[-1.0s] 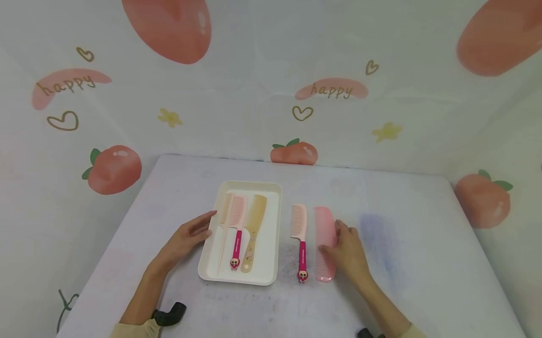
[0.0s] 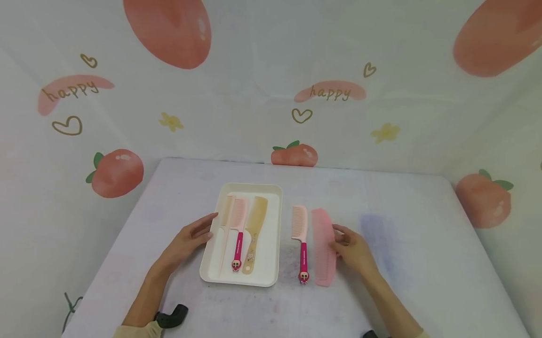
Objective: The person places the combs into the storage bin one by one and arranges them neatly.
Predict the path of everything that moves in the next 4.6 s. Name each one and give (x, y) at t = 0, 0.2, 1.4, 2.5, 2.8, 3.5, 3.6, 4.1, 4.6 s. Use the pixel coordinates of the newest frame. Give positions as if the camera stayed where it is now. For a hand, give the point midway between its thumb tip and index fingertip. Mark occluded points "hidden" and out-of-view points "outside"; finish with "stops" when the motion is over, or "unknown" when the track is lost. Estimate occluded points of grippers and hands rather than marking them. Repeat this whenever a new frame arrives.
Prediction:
wide pink handleless comb: (324, 247) (325, 245) (288, 236) (270, 237) (268, 236) stops
right hand: (330, 236) (332, 235) (292, 225) (276, 222) (276, 222) (276, 225) (276, 226) (279, 229) (291, 231)

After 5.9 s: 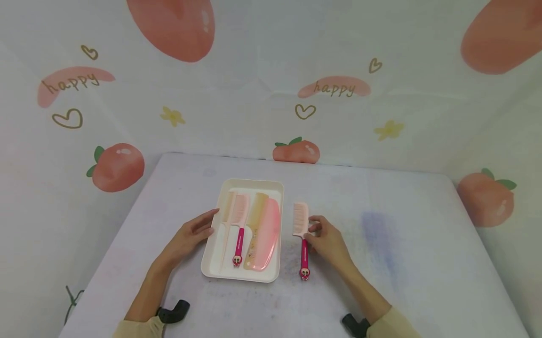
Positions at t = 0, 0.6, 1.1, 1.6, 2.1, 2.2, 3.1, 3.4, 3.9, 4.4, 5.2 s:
pink comb with magenta cartoon handle: (304, 239) (302, 240) (301, 241) (301, 240) (303, 240) (302, 240) (294, 230) (283, 225) (265, 222) (254, 219) (250, 226)
right hand: (305, 230) (302, 230) (300, 230) (297, 230) (297, 230) (297, 229) (292, 219) (282, 214) (263, 210) (253, 209) (249, 217)

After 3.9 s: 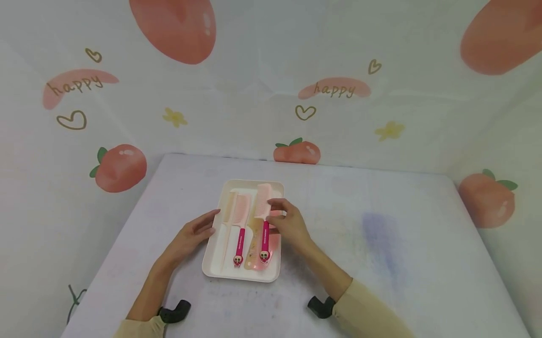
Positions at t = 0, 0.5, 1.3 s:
pink comb with magenta cartoon handle: (266, 222) (255, 219) (251, 226)
right hand: (264, 210) (254, 209) (250, 217)

